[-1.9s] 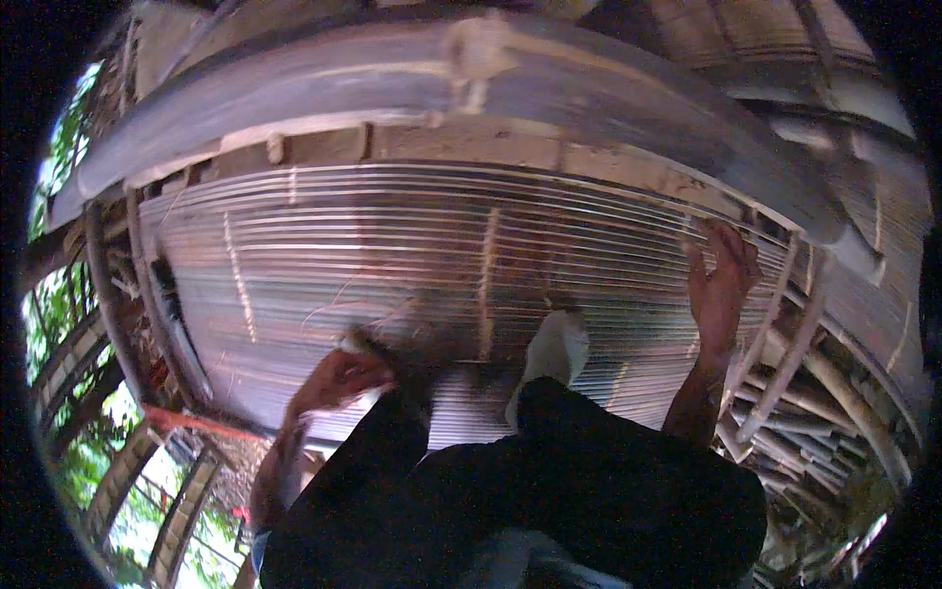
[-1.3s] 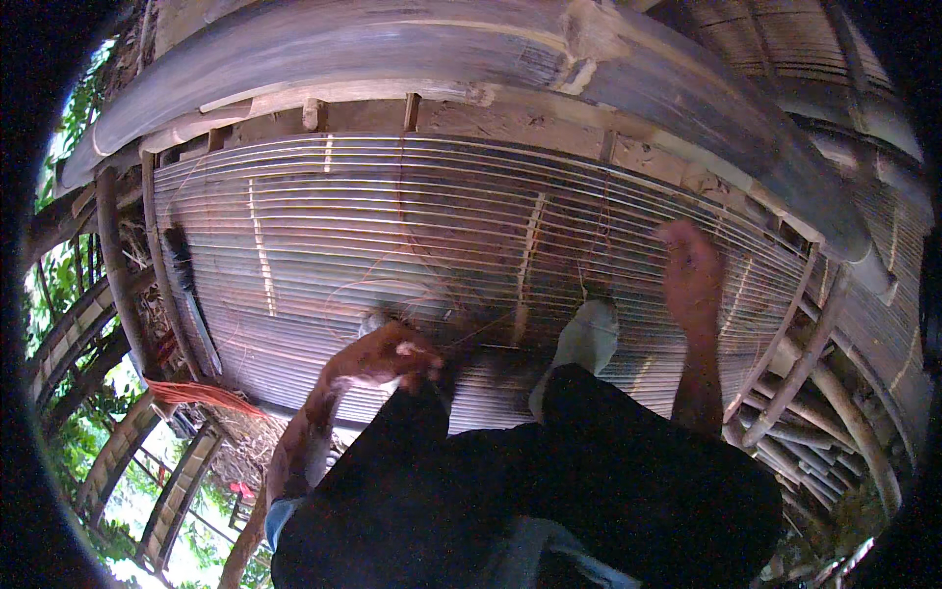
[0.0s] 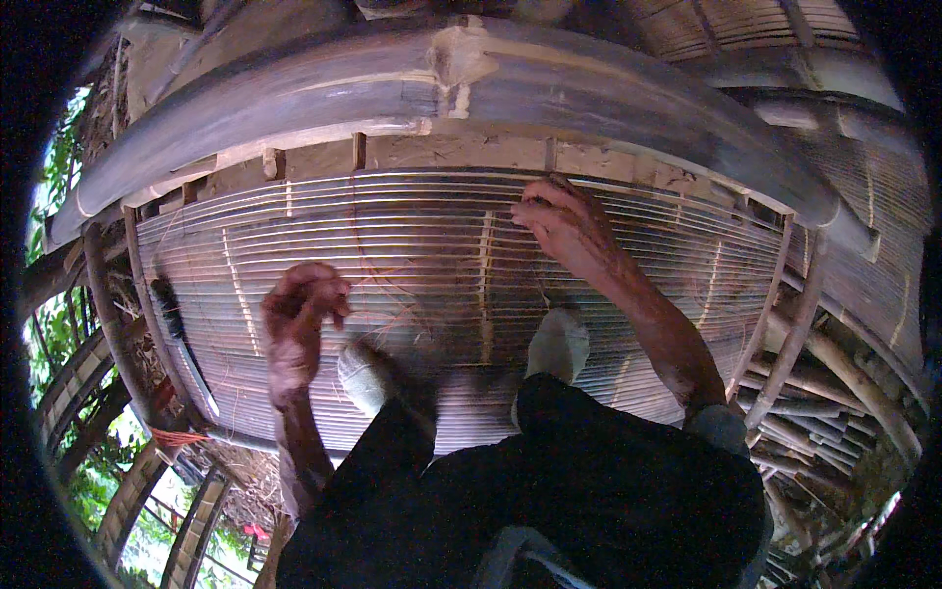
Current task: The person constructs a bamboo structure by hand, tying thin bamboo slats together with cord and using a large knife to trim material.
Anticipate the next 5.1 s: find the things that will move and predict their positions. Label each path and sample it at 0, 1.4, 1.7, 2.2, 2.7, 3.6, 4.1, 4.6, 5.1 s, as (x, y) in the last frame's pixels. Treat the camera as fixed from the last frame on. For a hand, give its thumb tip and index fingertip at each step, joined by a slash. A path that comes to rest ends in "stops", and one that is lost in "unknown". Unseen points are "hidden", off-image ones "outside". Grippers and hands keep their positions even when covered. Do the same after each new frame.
thin orange cord: (397, 274) (443, 282) (458, 288) (427, 306) (447, 300) (452, 308) (449, 310) (417, 317) (451, 297)
left hand: (328, 287)/(325, 274) (438, 291)/(437, 290) (454, 298)/(455, 298) (417, 297)/(401, 301) (439, 295)/(447, 292) (456, 316)/(461, 323) (448, 322)/(450, 317) (370, 270)/(382, 262) (441, 293)/(446, 296)
right hand: (527, 223)/(521, 210) (506, 234)/(506, 222) (480, 266)/(480, 258) (480, 275)/(480, 270) (456, 307)/(461, 295) (454, 293)/(449, 274) (452, 308)/(455, 302) (465, 336)/(468, 330) (466, 303)/(469, 297)

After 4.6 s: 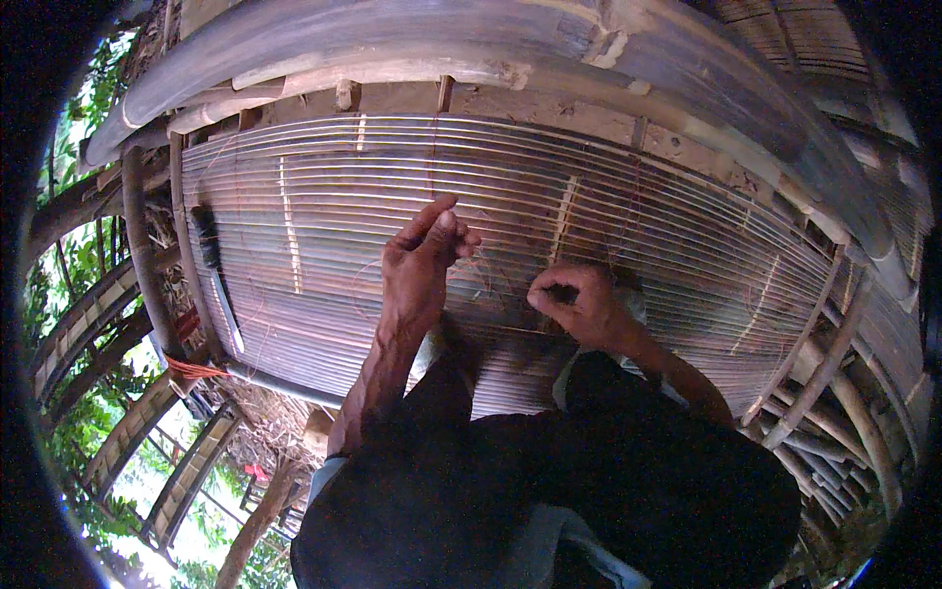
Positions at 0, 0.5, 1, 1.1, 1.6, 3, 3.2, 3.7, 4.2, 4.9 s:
thin orange cord: (486, 271) (524, 256) (524, 251) (525, 251) (523, 255) (517, 265) (515, 266) (514, 262) (491, 250) (435, 223)
left hand: (446, 213)/(458, 208) (516, 250)/(517, 255) (521, 250)/(523, 256) (520, 250)/(522, 257) (517, 252)/(521, 260) (515, 269)/(517, 276) (514, 270)/(516, 279) (510, 265)/(512, 254) (487, 261)/(494, 261) (437, 244)/(448, 250)
right hand: (532, 300)/(533, 294) (540, 265)/(543, 260) (530, 266)/(532, 262) (530, 265)/(532, 260) (531, 262)/(531, 254) (527, 263)/(521, 260) (527, 265)/(522, 261) (521, 273)/(526, 269) (497, 237)/(495, 230) (437, 142)/(440, 135)

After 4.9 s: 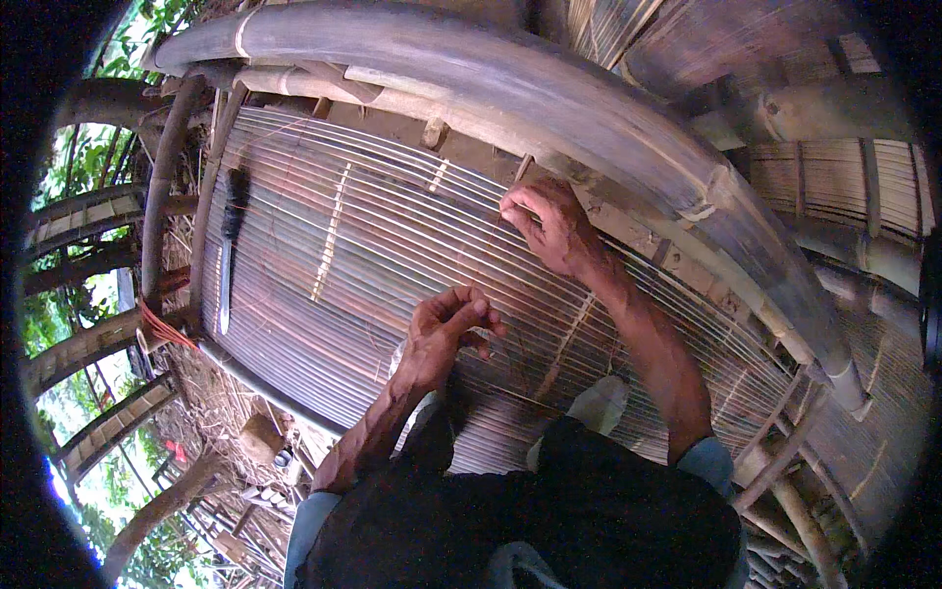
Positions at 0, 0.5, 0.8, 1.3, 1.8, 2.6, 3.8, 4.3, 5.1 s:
thin orange cord: (486, 283) (500, 265) (515, 259) (518, 274) (520, 277) (523, 286) (519, 271) (523, 274) (522, 279)
left hand: (483, 302)/(490, 310) (485, 264)/(489, 266) (495, 257)/(499, 254) (493, 260)/(502, 256) (497, 261)/(502, 254) (510, 280)/(490, 252) (507, 277)/(503, 248) (516, 290)/(513, 261) (511, 290)/(511, 280)
right hand: (508, 212)/(512, 207) (515, 265)/(514, 253) (535, 268)/(531, 257) (534, 280)/(536, 275) (531, 288)/(534, 287) (542, 285)/(541, 252) (529, 277)/(529, 268) (533, 285)/(530, 273) (527, 291)/(553, 268)

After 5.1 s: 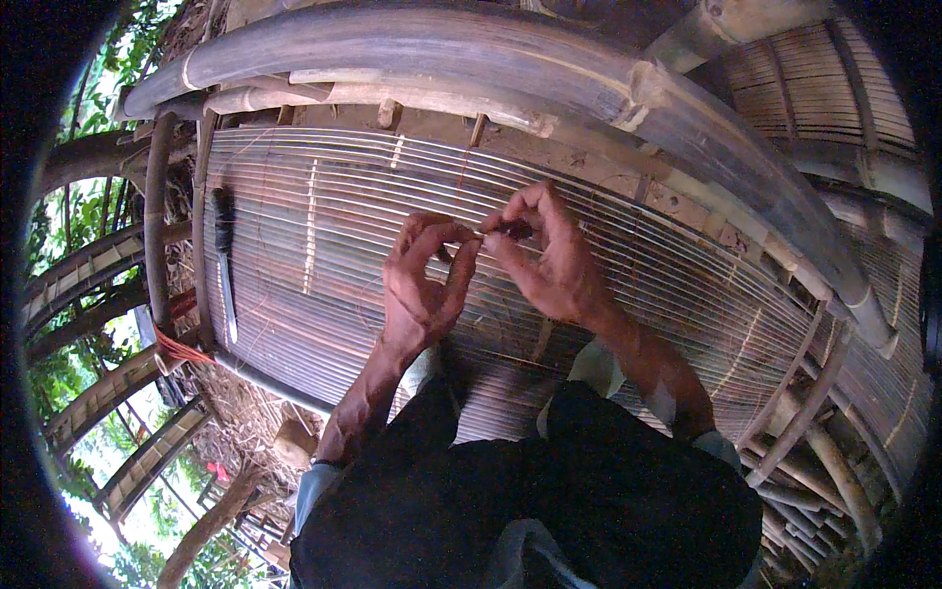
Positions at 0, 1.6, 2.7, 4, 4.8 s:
thin orange cord: (480, 234) (586, 269) (505, 209) (552, 233) hidden
left hand: (471, 247)/(468, 237) (476, 281)/(482, 263) (471, 229)/(462, 207) (498, 255)/(500, 241) (483, 224)/(475, 218)
right hand: (487, 246)/(509, 217) (695, 264)/(722, 264) (717, 176)/(754, 129) (731, 188)/(772, 98) (628, 24)/(613, 4)

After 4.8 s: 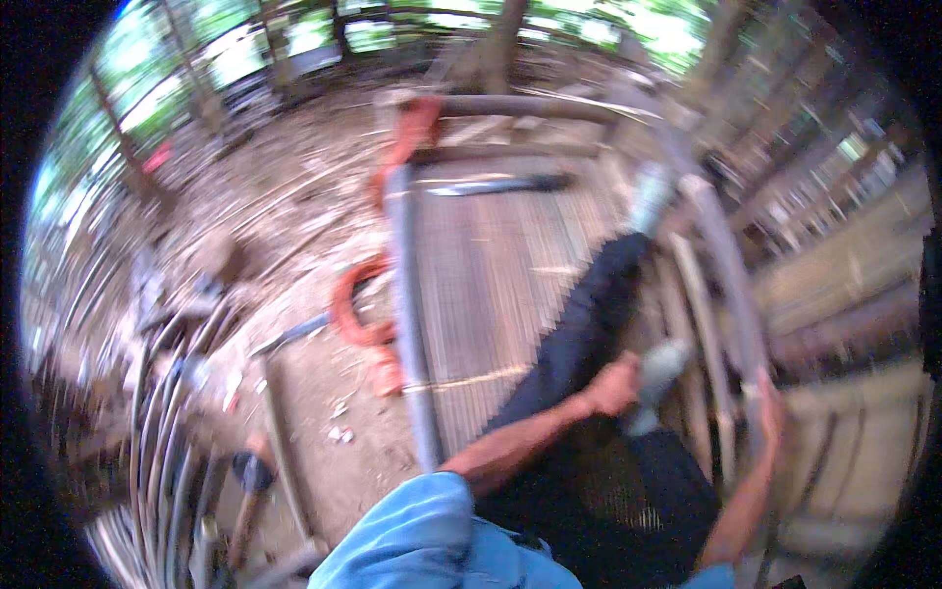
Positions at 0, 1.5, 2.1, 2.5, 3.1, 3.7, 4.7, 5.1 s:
thin orange cord: hidden (636, 419) (636, 417) (582, 438) (644, 405) (655, 415) (631, 450) (625, 452)
left hand: (630, 382)/(627, 376) (634, 412)/(630, 409) (611, 344)/(613, 351) (610, 318)/(611, 323) (644, 402)/(641, 398) (675, 390)/(671, 391) (652, 384)/(652, 375) (651, 389)/(658, 370)
right hand: (763, 375)/(759, 367) (636, 427)/(632, 452) (649, 463)/(650, 482) (611, 541)/(619, 524) (644, 414)/(655, 389) (682, 398)/(685, 396) (647, 391)/(654, 392) (641, 392)/(641, 387)

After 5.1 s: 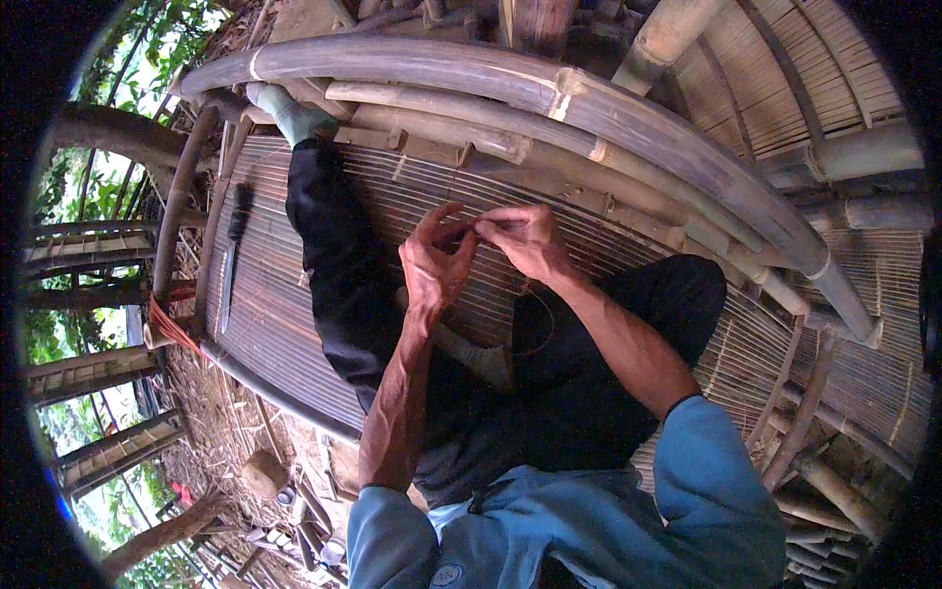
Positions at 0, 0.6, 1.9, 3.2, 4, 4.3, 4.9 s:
thin orange cord: (533, 302) (531, 305) (462, 302) hidden (375, 377) hidden hidden
left hand: (472, 231)/(456, 206) (458, 233)/(460, 228) (456, 337)/(465, 363) (208, 388)/(210, 383) (163, 320)/(164, 318) (207, 171)/(202, 169) (576, 55)/(592, 15)
right hand: (481, 231)/(479, 223) (470, 235)/(464, 230) (476, 259)/(472, 258) (739, 147)/(747, 158) (710, 375)/(727, 374) (695, 405)/(709, 407) (688, 409)/(704, 411)

